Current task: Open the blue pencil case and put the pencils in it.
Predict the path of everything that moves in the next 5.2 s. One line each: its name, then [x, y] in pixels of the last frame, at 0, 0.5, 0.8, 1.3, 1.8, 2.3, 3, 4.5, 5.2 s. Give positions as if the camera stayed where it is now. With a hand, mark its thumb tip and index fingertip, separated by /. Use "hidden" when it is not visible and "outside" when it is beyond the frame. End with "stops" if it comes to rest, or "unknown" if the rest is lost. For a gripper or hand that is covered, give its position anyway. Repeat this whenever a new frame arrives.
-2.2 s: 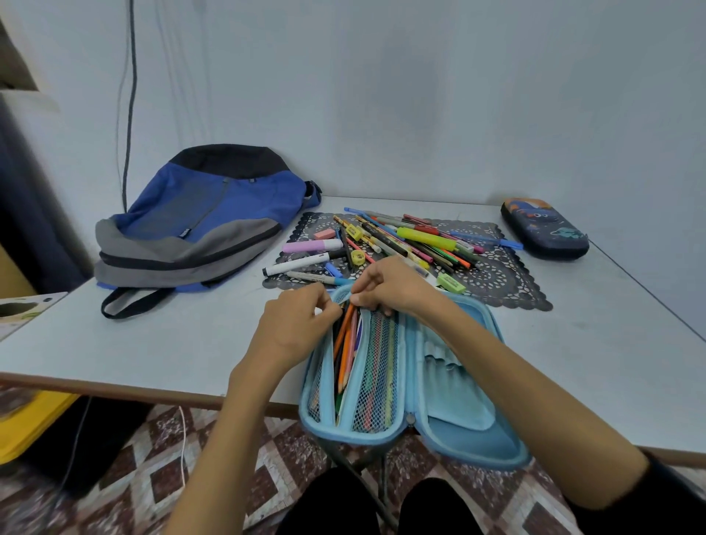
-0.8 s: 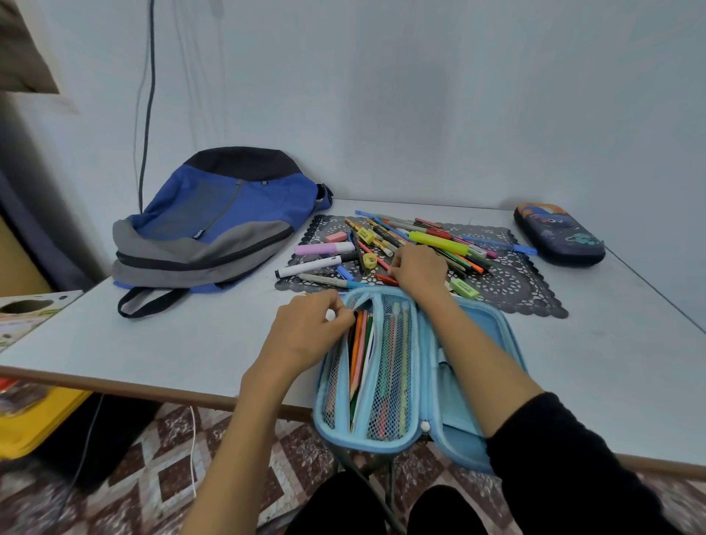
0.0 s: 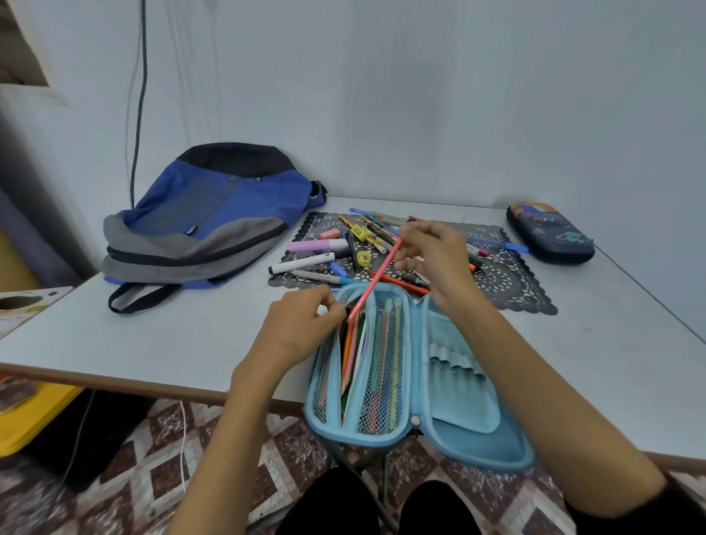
coral red pencil: [375, 280] [349, 330] [344, 341] [344, 341] [347, 332] hidden hidden hidden hidden
pink highlighter: [318, 245] [318, 245] [318, 245] [318, 245] [318, 245] [313, 244] [381, 227] [353, 347] [351, 359]
white marker with black cap: [308, 261] [308, 261] [308, 261] [308, 261] [308, 261] [313, 254] [330, 260] stops
left hand: [342, 301]/[333, 316] [338, 300]/[329, 314] [341, 300]/[332, 313] [352, 305]/[338, 319] [348, 309]/[335, 324] [350, 310]/[333, 323] [359, 328]/[341, 328] [350, 324]/[351, 313] [367, 332]/[370, 311]
right hand: [400, 233]/[400, 234] [357, 310]/[360, 300] [347, 319]/[358, 303] [349, 313]/[354, 314] [357, 239]/[357, 235] [344, 244]/[342, 250] [406, 208]/[392, 198] [368, 348]/[360, 344] [364, 334]/[357, 341]

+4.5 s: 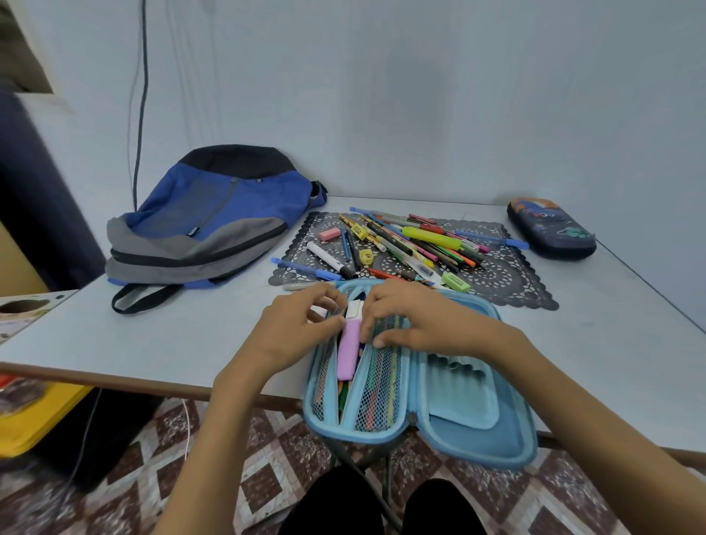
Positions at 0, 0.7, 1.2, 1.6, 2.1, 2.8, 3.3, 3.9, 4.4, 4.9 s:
light blue pencil case: [415, 375] [414, 372] [414, 373] [415, 371] [427, 366] stops
pink highlighter: [350, 342] [349, 354] [357, 337] [357, 341] [364, 351] stops
left hand: [349, 321]/[350, 310] [366, 328]/[369, 307] [369, 321]/[364, 303] [376, 319]/[354, 310] [377, 320]/[358, 315] [375, 319]/[358, 314] [375, 319]/[360, 314] [379, 321]/[363, 312] [381, 319]/[357, 315] [375, 320]/[355, 312]
right hand: [368, 344]/[359, 341] [363, 330]/[356, 337] [383, 294]/[368, 290] [377, 285]/[370, 287] [381, 281]/[361, 289] [373, 288]/[371, 298] [372, 288]/[363, 296] [372, 292]/[365, 293] [365, 286]/[362, 299] [369, 295]/[368, 307]

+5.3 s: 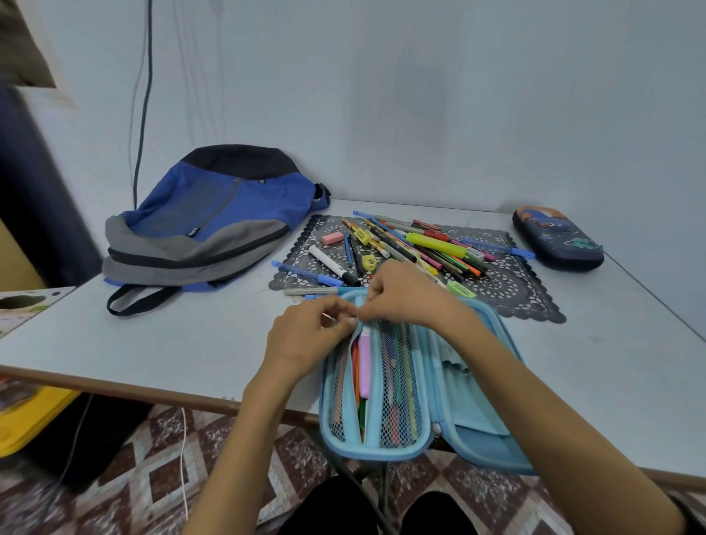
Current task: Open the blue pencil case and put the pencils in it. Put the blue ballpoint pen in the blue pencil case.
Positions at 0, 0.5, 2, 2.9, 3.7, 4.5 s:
light blue pencil case: [430, 377] [430, 379] [432, 389] [428, 386] [429, 386] [385, 381]
left hand: [361, 317]/[361, 318] [349, 312]/[357, 303] [341, 321]/[356, 305] [343, 311]/[356, 306] [372, 321]/[368, 311] [357, 360]/[342, 310]
right hand: [353, 311]/[376, 312] [344, 314]/[370, 300] [349, 314]/[362, 320] [343, 453]/[366, 420] [478, 421]/[489, 368] [451, 419]/[459, 352]

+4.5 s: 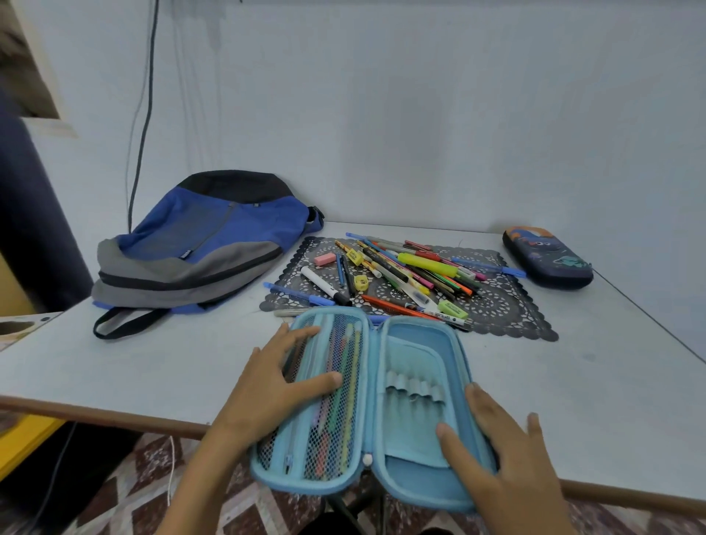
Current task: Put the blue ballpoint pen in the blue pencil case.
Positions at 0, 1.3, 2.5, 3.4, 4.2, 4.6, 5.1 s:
blue ballpoint pen: [299, 295] [314, 291] [380, 356] [378, 384] stops
left hand: [344, 379]/[330, 329] [318, 293]/[326, 288] [401, 317]/[387, 310] [321, 302]/[336, 309] [296, 312]/[321, 311] [303, 308]/[320, 312] [283, 328]/[309, 320]
right hand: [440, 440]/[449, 371] [456, 442]/[436, 385] [453, 432]/[438, 386] [450, 429]/[439, 393] [451, 433]/[436, 395] stops

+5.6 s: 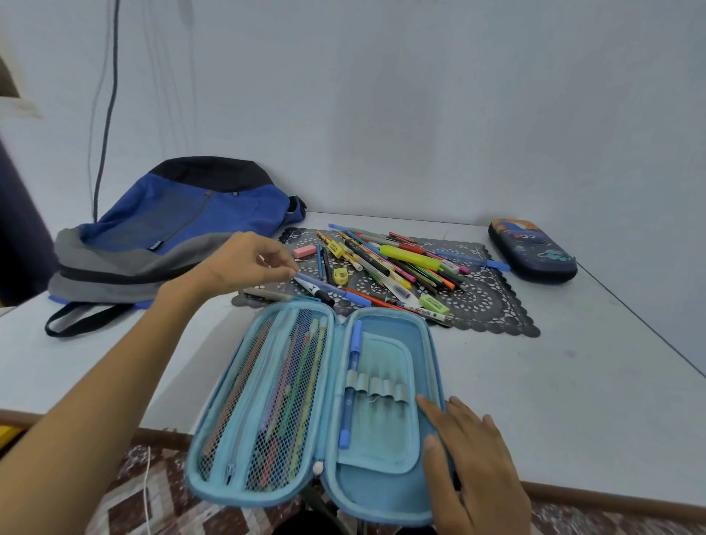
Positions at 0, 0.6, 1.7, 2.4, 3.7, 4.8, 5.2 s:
blue ballpoint pen: [331, 289] [361, 304] [378, 302] [371, 348] [363, 401] stops
left hand: [297, 275]/[297, 275] [363, 306]/[372, 305] [382, 289]/[391, 247] [383, 313]/[386, 301] [396, 312]/[380, 316] [471, 261]/[462, 245] [453, 253]/[449, 256]
right hand: [428, 439]/[411, 397] [426, 440]/[410, 397] [429, 439]/[412, 397] [431, 441]/[412, 398] [428, 440]/[413, 400] [426, 420]/[402, 403] [425, 415]/[405, 399]

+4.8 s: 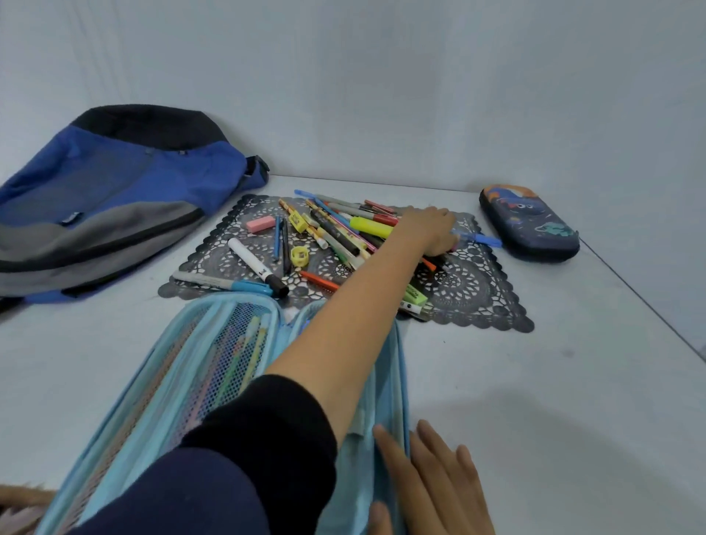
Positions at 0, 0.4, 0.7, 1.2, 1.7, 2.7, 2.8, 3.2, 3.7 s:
blue ballpoint pen: [463, 235] [458, 236] [458, 209] [381, 216] [323, 318] [327, 358] [329, 356] [327, 372] [316, 439]
left hand: [457, 236]/[448, 216] [438, 226]/[434, 228] [427, 209]/[429, 209] [385, 227]/[381, 163] [348, 307]/[362, 201] [356, 330]/[360, 259] [357, 332]/[360, 265] [353, 347]/[353, 283] [340, 373]/[343, 328]
right hand: [380, 473]/[359, 429] [381, 463]/[363, 422] [391, 465]/[371, 430] [390, 479]/[379, 420] [397, 494]/[379, 425] [396, 506]/[376, 428] [395, 501]/[376, 426] [396, 492]/[376, 429] [401, 492]/[381, 429]

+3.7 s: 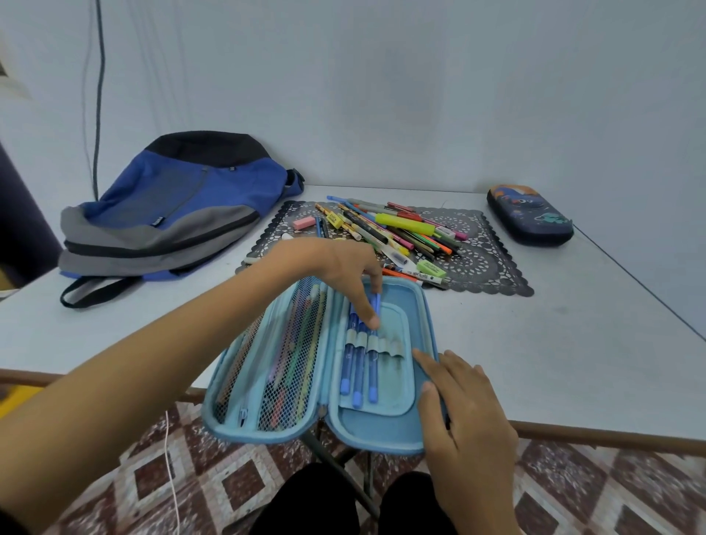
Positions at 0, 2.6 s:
left hand: [382, 321]/[379, 294] [312, 194]/[317, 182]
right hand: [433, 384]/[415, 354] [426, 363]/[400, 332]

